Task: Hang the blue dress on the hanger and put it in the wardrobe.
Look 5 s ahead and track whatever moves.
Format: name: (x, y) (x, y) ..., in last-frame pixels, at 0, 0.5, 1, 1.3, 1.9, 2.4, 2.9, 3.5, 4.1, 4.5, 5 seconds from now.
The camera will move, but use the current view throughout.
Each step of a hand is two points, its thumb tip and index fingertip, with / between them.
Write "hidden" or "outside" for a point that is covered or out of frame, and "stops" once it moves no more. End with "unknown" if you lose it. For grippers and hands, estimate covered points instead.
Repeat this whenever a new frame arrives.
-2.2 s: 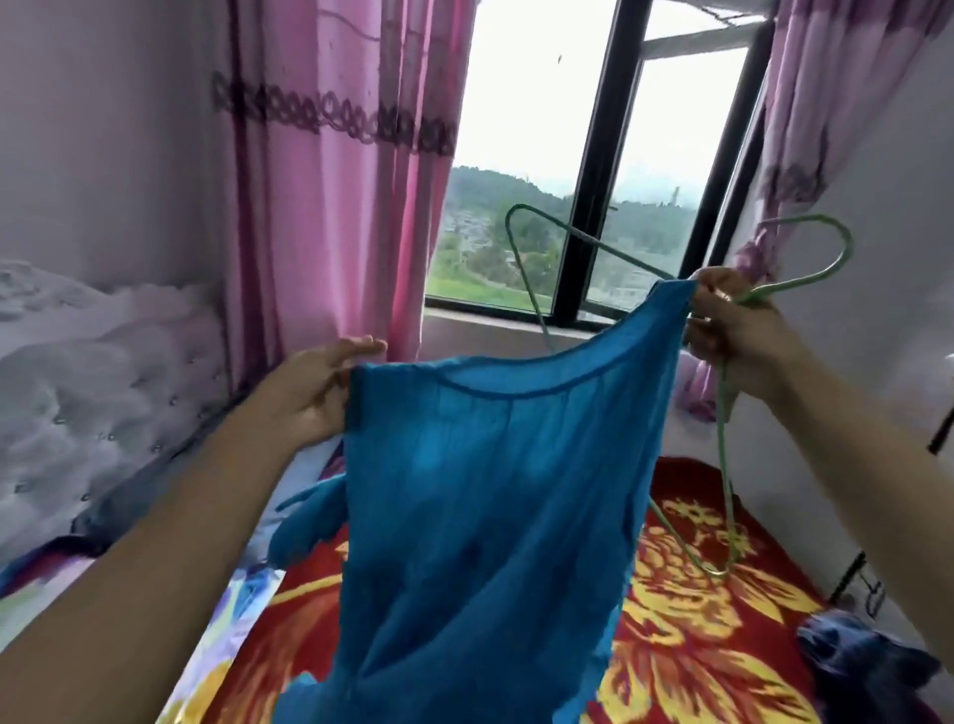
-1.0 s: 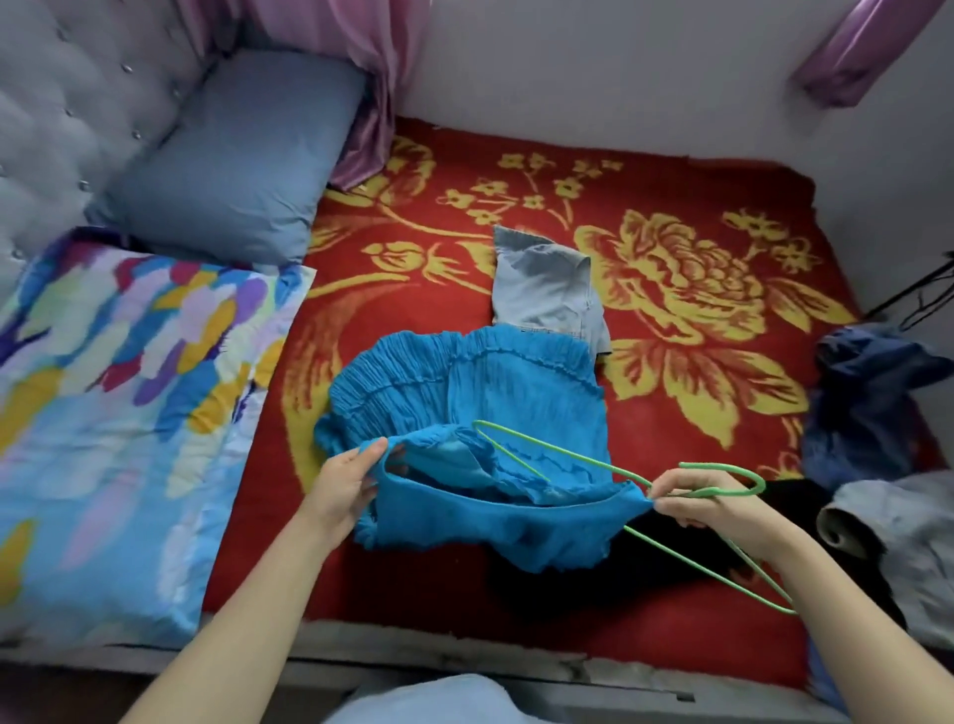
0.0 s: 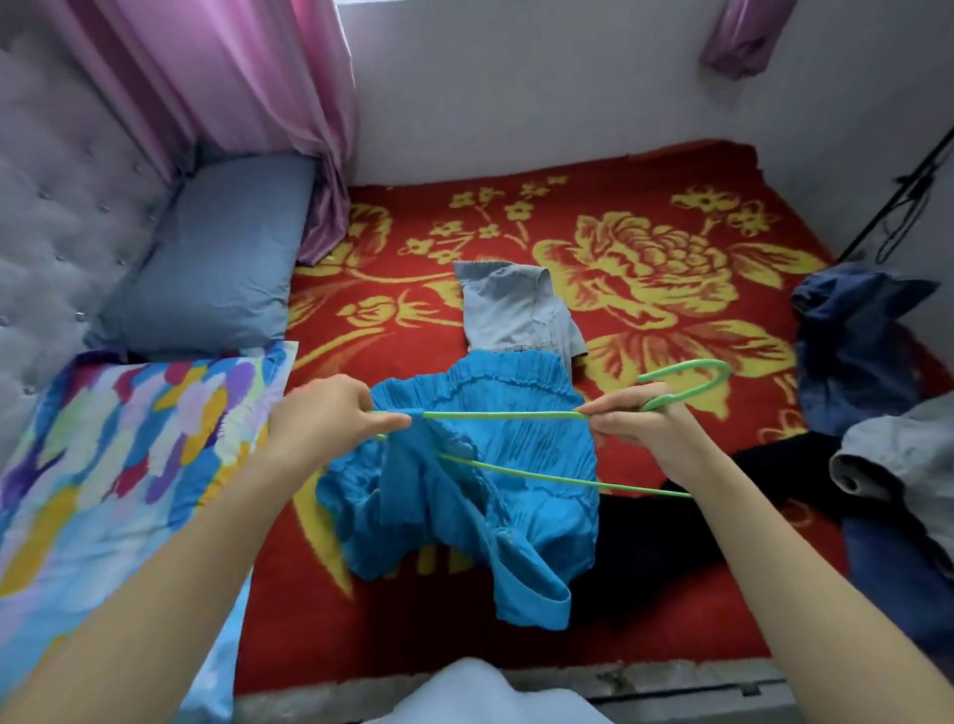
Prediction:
blue sleeveless dress: (470, 485) (447, 440) (440, 371) (413, 352) (410, 346) (470, 291) (431, 327) (211, 313) hidden hidden hidden
green hanger: (574, 440) (579, 330) (475, 113) (470, 43) (362, 7) (350, 69) outside hidden hidden hidden hidden
left hand: (406, 414)/(366, 425) (449, 241)/(447, 226) (340, 37)/(338, 24) (295, 0)/outside (161, 18)/outside (142, 41)/(156, 21) outside unknown
right hand: (587, 422)/(575, 417) (614, 294)/(612, 277) (664, 282)/(643, 272) (550, 386)/(526, 317) (641, 273)/(683, 292) outside/(925, 7) outside unknown

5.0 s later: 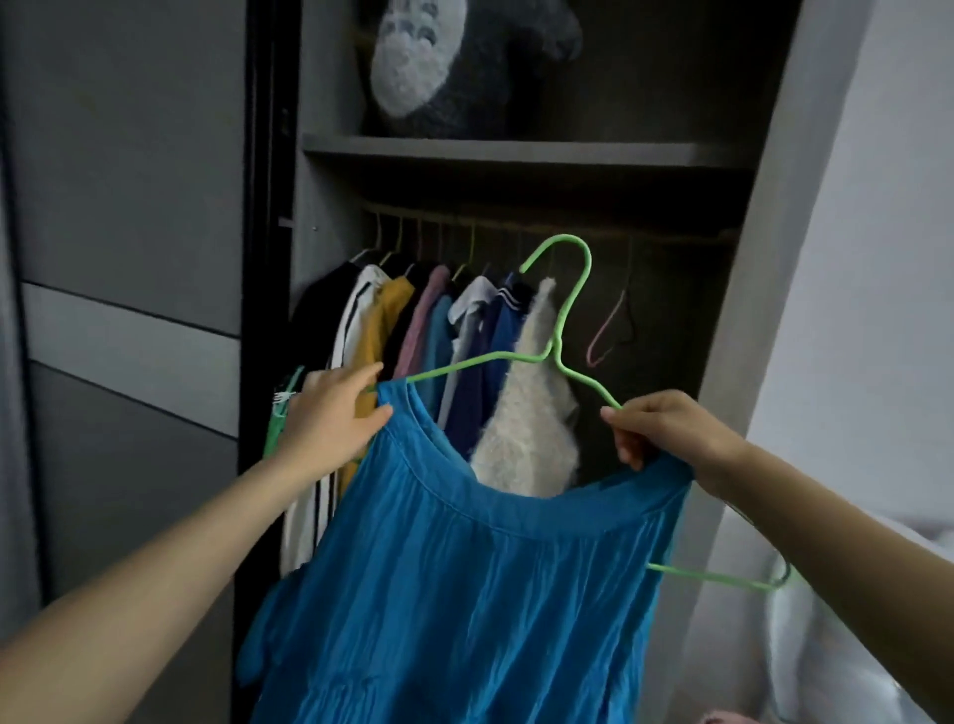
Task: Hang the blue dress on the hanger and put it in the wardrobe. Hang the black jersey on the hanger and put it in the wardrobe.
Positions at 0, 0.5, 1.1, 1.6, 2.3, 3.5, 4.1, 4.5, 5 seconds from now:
blue sleeveless dress: (477, 597) (515, 476) (557, 519) (493, 519) (489, 373) (489, 368) (489, 368) hidden hidden
green hanger: (549, 396) (543, 369) (586, 403) (532, 398) (533, 279) (528, 291) (528, 291) hidden hidden
pink hanger: (611, 325) (611, 325) (611, 325) (611, 325) (611, 325) (629, 295) (636, 433) outside hidden
white fuzzy sweater: (529, 418) (529, 418) (498, 428) (450, 407) (474, 373) (474, 373) (474, 373) hidden hidden
left hand: (389, 401)/(378, 358) (435, 338)/(447, 318) (532, 364)/(532, 357) (470, 352)/(494, 334) (478, 309)/(486, 278) (466, 310)/(470, 285) (552, 461)/(564, 388) outside/(746, 650) outside
right hand: (594, 409)/(618, 446) (585, 385)/(603, 413) (636, 429)/(656, 464) (575, 426)/(555, 442) (568, 278)/(549, 282) (632, 307)/(639, 311) (626, 473)/(606, 463) unknown

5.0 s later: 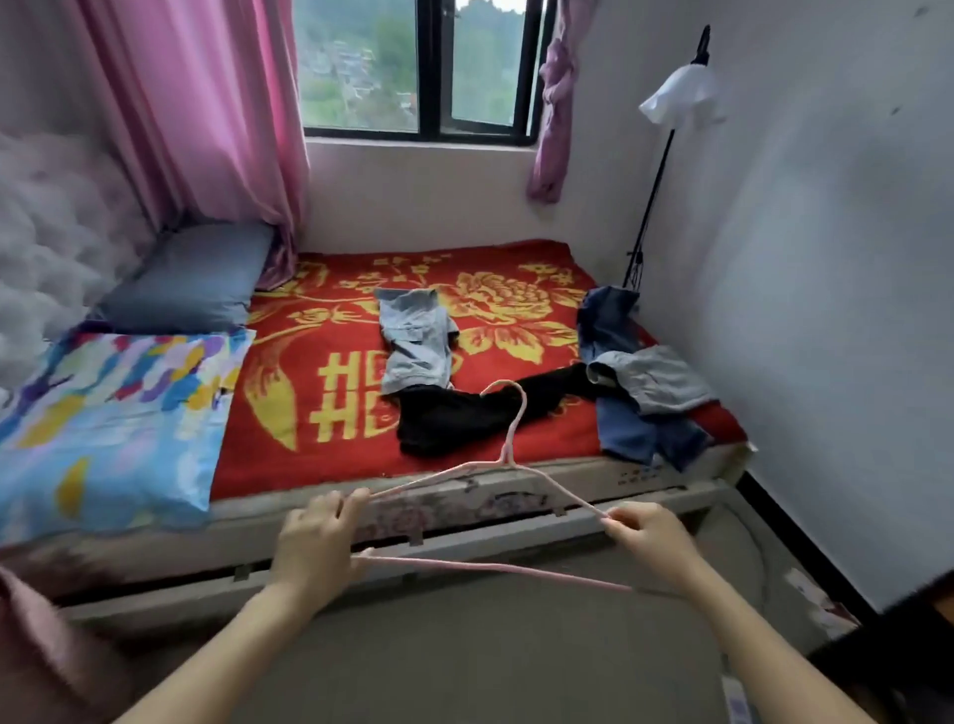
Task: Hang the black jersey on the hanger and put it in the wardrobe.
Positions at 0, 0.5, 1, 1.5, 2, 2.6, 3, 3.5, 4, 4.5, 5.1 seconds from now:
pink hanger: (499, 511) (475, 485) (380, 399) (333, 431) stops
black trousers: (477, 413) (477, 413) (477, 413) (477, 413) (490, 421) (543, 347) (566, 353) stops
left hand: (354, 606)/(352, 523) (377, 532)/(367, 483) (316, 381)/(288, 386) (350, 430)/(328, 408) (360, 428)/(332, 420) (399, 385)/(375, 377) (446, 355)/(432, 341) (533, 367)/(536, 346) (732, 494)/(757, 458) outside outside
right hand: (598, 524)/(596, 533) (535, 470)/(529, 473) (429, 358)/(425, 348) (448, 400)/(457, 396) (423, 409)/(417, 390) (556, 301)/(571, 300) (604, 317)/(625, 314) (702, 418)/(735, 425) outside outside outside

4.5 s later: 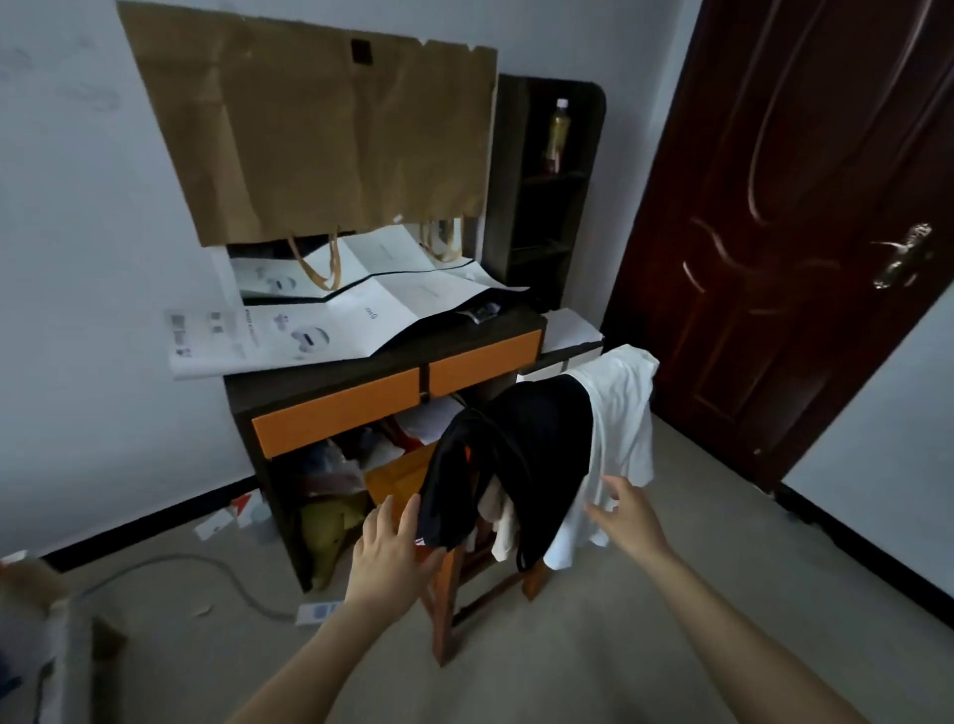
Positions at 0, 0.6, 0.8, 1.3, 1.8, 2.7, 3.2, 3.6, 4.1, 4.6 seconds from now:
black jersey with white sleeves: (484, 470) (502, 471) (506, 490) (517, 350) (344, 409) hidden hidden hidden hidden hidden
left hand: (444, 536)/(410, 481) (480, 454)/(471, 404) (452, 440)/(472, 405) (477, 405)/(454, 347) (146, 417)/(163, 425) unknown
right hand: (582, 505)/(601, 477) (518, 452)/(535, 421) (551, 438)/(547, 431) (564, 218)/(535, 205) (451, 213)/(423, 210) unknown

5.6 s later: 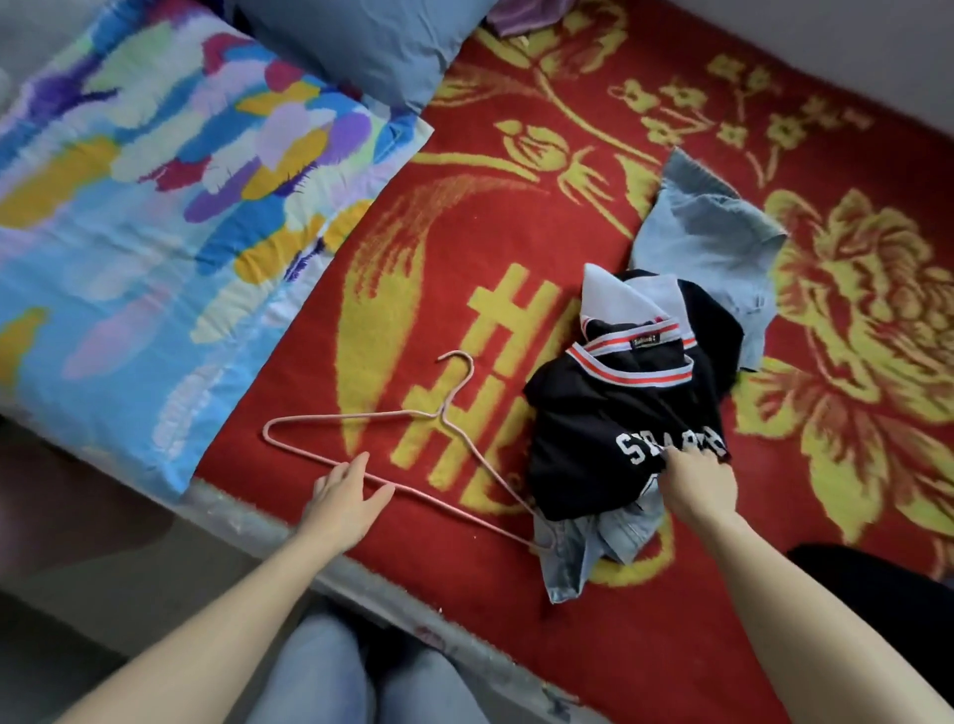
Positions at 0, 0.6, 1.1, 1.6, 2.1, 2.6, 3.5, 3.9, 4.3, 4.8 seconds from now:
pink hanger: (425, 448) (425, 448) (427, 452) (751, 488) (843, 558) outside hidden hidden hidden hidden
black jersey with white sleeves: (634, 396) (631, 402) (631, 402) (631, 402) (635, 416) (653, 380) hidden hidden hidden hidden
left hand: (386, 481)/(360, 450) (352, 453)/(326, 425) (372, 397)/(362, 374) (528, 377)/(512, 349) (601, 385)/(589, 395) (640, 270)/(676, 263) unknown
right hand: (671, 467)/(666, 455) (435, 456)/(470, 425) (470, 456)/(451, 437) (765, 478)/(748, 467) (872, 537)/(854, 541) outside unknown

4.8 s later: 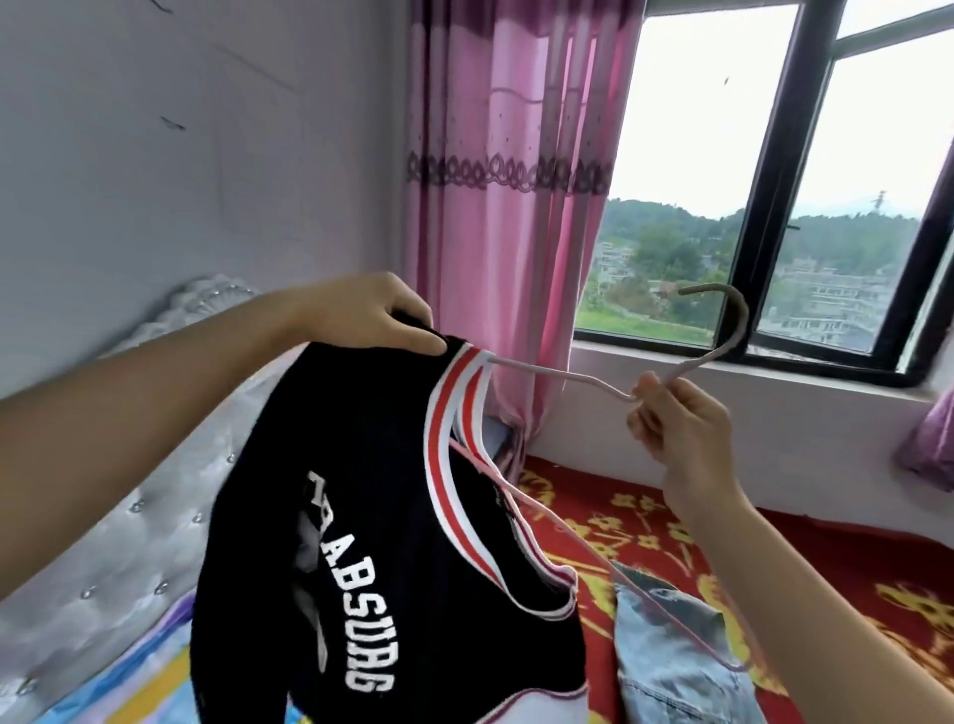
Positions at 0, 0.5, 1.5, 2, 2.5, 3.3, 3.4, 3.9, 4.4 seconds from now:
pink hanger: (589, 440) (619, 468) (501, 396) (493, 362) (440, 337) (446, 400) (463, 401) (418, 335) (341, 364)
black jersey with white sleeves: (380, 545) (433, 528) (411, 533) (385, 496) (340, 506) (444, 575) (455, 577) (454, 543) (391, 542)
left hand: (448, 346)/(426, 360) (459, 367)/(453, 362) (454, 339)/(452, 348) (437, 294)/(437, 298) (375, 276)/(377, 279) (379, 395)/(374, 380) (412, 394)/(402, 388) (351, 318)/(355, 314) (251, 366)/(265, 382)
right hand: (640, 374)/(643, 398) (660, 408)/(651, 431) (667, 420)/(630, 425) (536, 512)/(507, 481) (423, 534)/(408, 494) (610, 473)/(584, 466) (567, 457)/(541, 453) (563, 361)/(589, 393) (495, 330)/(520, 375)

